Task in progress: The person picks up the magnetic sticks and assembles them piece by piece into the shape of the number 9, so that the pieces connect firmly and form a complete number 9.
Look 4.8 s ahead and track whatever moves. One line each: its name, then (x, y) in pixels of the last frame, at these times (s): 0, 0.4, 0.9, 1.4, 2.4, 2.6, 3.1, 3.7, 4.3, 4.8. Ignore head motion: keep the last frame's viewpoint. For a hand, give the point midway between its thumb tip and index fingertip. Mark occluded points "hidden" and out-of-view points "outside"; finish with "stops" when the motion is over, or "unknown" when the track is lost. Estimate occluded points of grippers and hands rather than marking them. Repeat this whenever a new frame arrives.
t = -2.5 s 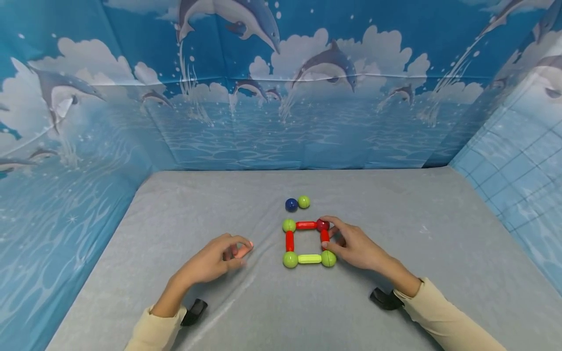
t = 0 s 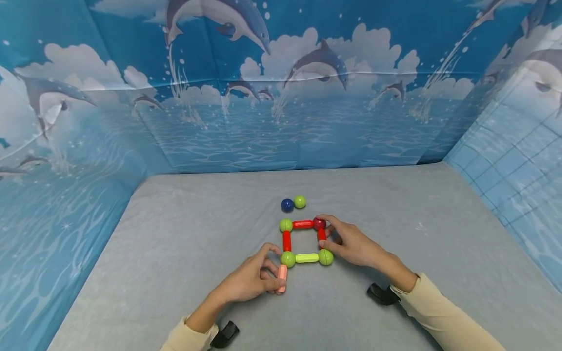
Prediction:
pink magnetic stick: (283, 276) (286, 277) (287, 278) (288, 277) (294, 278) (304, 277) (325, 281) (332, 276) stops
left hand: (293, 268) (296, 266) (298, 268) (301, 269) (308, 277) (318, 279) (336, 271) (340, 264) (339, 263) (318, 238)

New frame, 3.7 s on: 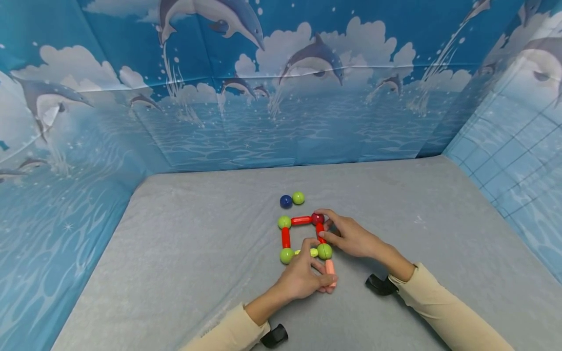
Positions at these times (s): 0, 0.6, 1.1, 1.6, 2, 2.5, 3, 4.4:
dark blue magnetic ball: (286, 202) (286, 202) (286, 202) (286, 202) (286, 201) (285, 201) (286, 204) (331, 292)
left hand: (338, 260) (337, 258) (316, 234) (294, 198) (295, 201) (297, 202) (299, 205) (349, 293)

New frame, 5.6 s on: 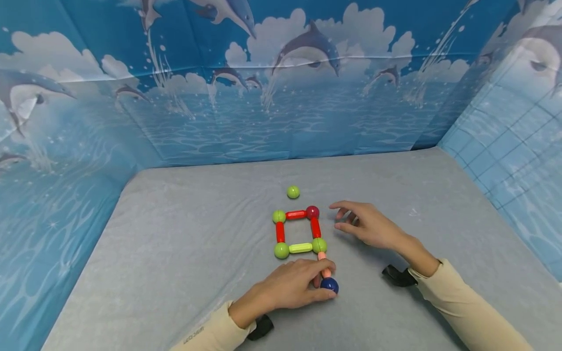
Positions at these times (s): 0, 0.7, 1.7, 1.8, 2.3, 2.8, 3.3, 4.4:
lime green magnetic stick: hidden (363, 235) (358, 237) (357, 236) (314, 260) (304, 283) (306, 286) (306, 289)
left hand: (343, 284) (357, 235) (363, 235) (361, 235) (318, 262) (307, 285) (309, 289) (304, 206)
right hand: (340, 217) (368, 220) (368, 221) (368, 221) (366, 221) (335, 215) (319, 211) (320, 211)

